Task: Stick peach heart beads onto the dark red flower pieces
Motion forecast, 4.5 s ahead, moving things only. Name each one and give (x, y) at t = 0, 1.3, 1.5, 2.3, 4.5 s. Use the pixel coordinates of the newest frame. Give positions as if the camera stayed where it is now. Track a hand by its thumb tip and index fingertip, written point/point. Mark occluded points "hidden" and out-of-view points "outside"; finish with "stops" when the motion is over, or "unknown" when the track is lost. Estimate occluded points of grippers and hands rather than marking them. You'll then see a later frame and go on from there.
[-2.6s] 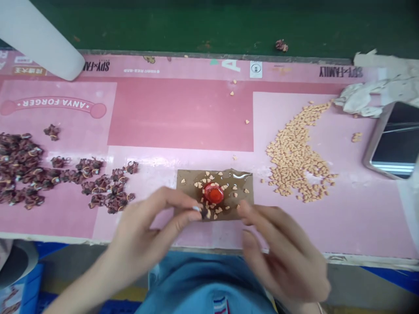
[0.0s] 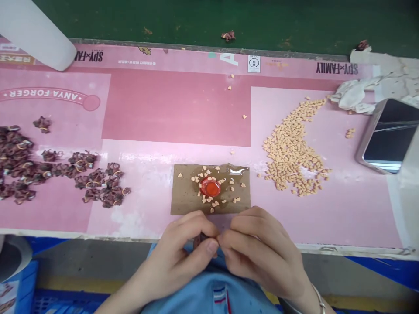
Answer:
dark red flower piece: (200, 239) (192, 222) (191, 220) (190, 227) (180, 30)
peach heart bead: hidden (210, 224) (227, 192) (220, 209) hidden
left hand: (223, 233)/(215, 254) (201, 222)/(209, 222) (191, 219)/(206, 201) (182, 220)/(193, 210) (129, 114)/(125, 110)
right hand: (226, 231)/(221, 242) (219, 215)/(215, 223) (231, 191)/(227, 199) (226, 205)/(217, 211) (276, 178)/(270, 182)

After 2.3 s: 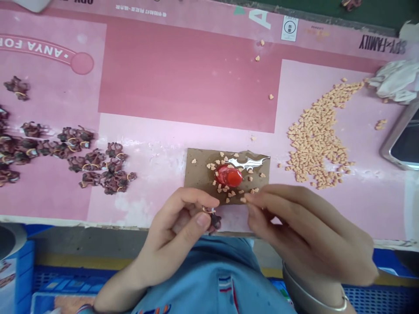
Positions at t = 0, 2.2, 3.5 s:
dark red flower piece: (212, 220) outside outside
left hand: (205, 213)/(217, 201) (132, 78)/(126, 72) (176, 206)/(195, 165)
right hand: (251, 196)/(241, 202) (300, 168)/(291, 172) (248, 176)/(247, 185)

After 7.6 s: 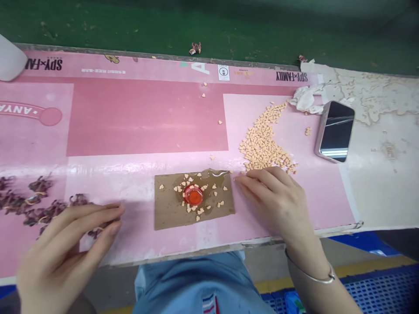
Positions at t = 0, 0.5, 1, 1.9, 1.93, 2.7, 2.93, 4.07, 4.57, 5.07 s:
dark red flower piece: (98, 230) (183, 249) (169, 251) (173, 250) (173, 250) (151, 224) (156, 232) (176, 216) (120, 85) (121, 40)
peach heart bead: hidden (202, 245) (189, 243) (192, 240) (192, 240) (205, 197) (204, 198) hidden hidden hidden
left hand: (112, 215)/(120, 215) (196, 243)/(196, 242) (179, 235)/(188, 247) (184, 236)/(188, 251) (184, 236)/(188, 251) (162, 226)/(163, 212) (163, 225)/(168, 222) (173, 229)/(176, 239) (119, 84)/(106, 82) (127, 31)/(102, 29)
right hand: (241, 178)/(236, 180) (207, 234)/(205, 245) (190, 232)/(191, 242) (197, 231)/(192, 245) (197, 231)/(192, 245) (211, 195)/(206, 202) (210, 195)/(205, 203) (201, 231)/(186, 224) (239, 173)/(235, 173) (237, 171)/(234, 178)

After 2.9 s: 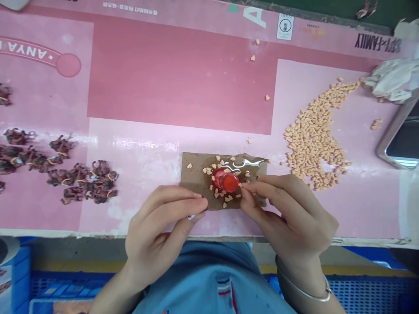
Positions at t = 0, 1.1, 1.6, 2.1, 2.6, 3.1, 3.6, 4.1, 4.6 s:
dark red flower piece: (192, 215) (218, 202) (151, 25) outside outside stops
left hand: (189, 206)/(204, 206) (206, 213)/(210, 226) (149, 24)/(131, 23) outside (166, 158)/(184, 159) (106, 185)/(119, 184) (114, 206)/(129, 200) (221, 250)/(227, 253) (222, 240)/(218, 249)
right hand: (246, 183)/(243, 191) (238, 221)/(221, 211) (280, 163)/(274, 161) (277, 160)/(268, 168) (285, 156)/(276, 160) (296, 159)/(287, 164) (291, 164)/(283, 172) (248, 251)/(236, 250) (233, 229)/(233, 245)

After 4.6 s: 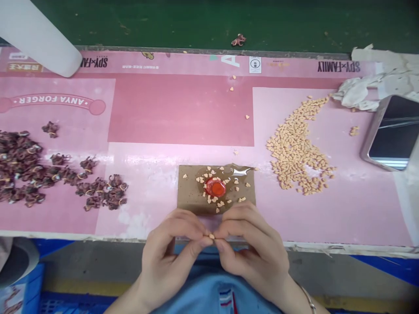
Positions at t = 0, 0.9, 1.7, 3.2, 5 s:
dark red flower piece: hidden (106, 201) (136, 201) (192, 251) (312, 9)
crumpled white tissue: (356, 92) (356, 92) (356, 92) (356, 92) (417, 58)
peach heart bead: (211, 236) (228, 196) (227, 200) (202, 255) hidden
left hand: (208, 236)/(203, 242) (122, 199)/(127, 184) (138, 209)/(141, 206) (186, 238)/(179, 242) (166, 117)/(168, 116)
right hand: (218, 226)/(218, 240) (233, 191)/(230, 201) (231, 194)/(228, 206) (208, 228)/(206, 253) (415, 64)/(395, 80)

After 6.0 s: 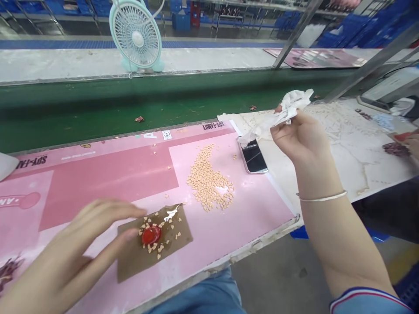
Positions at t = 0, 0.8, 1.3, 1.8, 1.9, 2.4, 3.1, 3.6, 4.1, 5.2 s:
crumpled white tissue: (289, 107) (226, 193) (188, 203) (179, 205) (179, 205) (186, 205) (180, 204) (184, 205) (191, 203) (203, 201)
left hand: (146, 217)/(160, 205) (189, 202)/(199, 208) (123, 214)/(128, 211) (127, 269)/(124, 241) (126, 269)/(125, 243) (128, 271)/(129, 247) (127, 268)/(132, 246) (127, 270)/(132, 248) (128, 269)/(132, 248) (124, 264)/(121, 256)
right hand: (284, 109)/(273, 119) (229, 192)/(222, 190) (197, 202)/(189, 200) (192, 204)/(192, 211) (192, 204)/(193, 212) (197, 199)/(198, 203) (192, 200)/(193, 191) (196, 199)/(195, 190) (202, 195)/(202, 187) (213, 192)/(215, 184)

